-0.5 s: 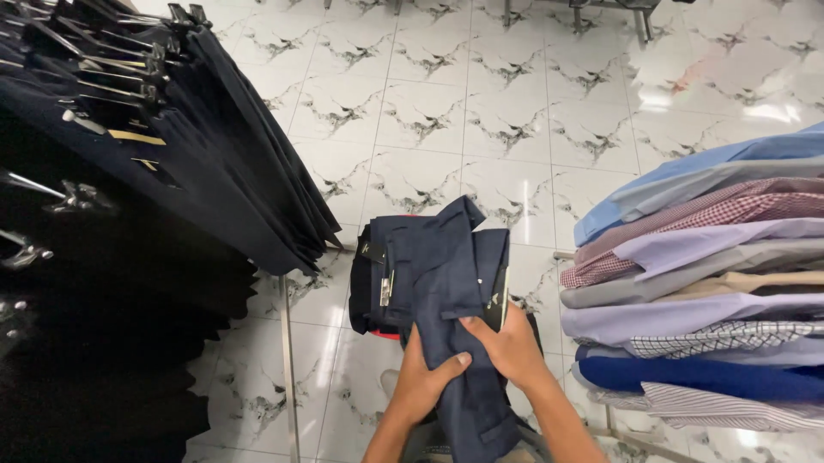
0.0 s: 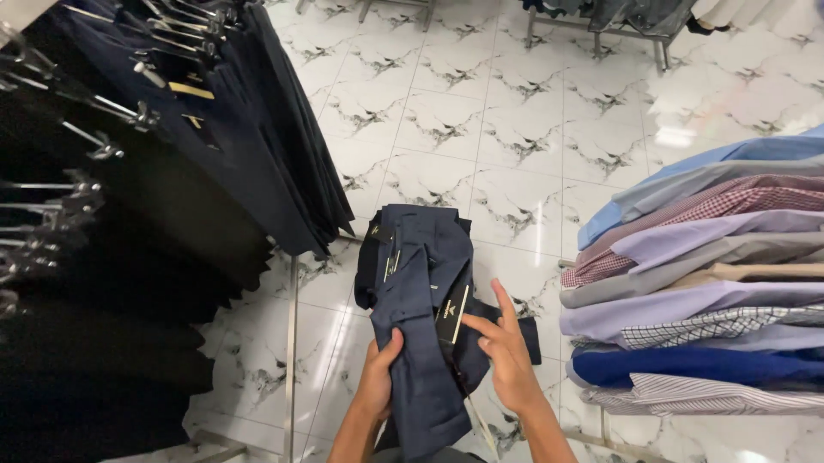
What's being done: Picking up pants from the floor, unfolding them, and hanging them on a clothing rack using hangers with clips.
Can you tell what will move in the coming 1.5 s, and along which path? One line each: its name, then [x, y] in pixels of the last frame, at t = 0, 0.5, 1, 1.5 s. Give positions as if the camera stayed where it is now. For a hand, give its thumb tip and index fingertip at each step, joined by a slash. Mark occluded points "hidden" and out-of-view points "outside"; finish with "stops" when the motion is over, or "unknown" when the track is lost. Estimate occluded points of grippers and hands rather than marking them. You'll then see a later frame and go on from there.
navy pants with tags: [425, 350] [335, 409] [137, 423] outside
left hand: [398, 326]/[419, 322] [295, 345]/[339, 356] outside outside
right hand: [482, 332]/[457, 315] [350, 314]/[354, 312] [77, 326]/[101, 309] outside

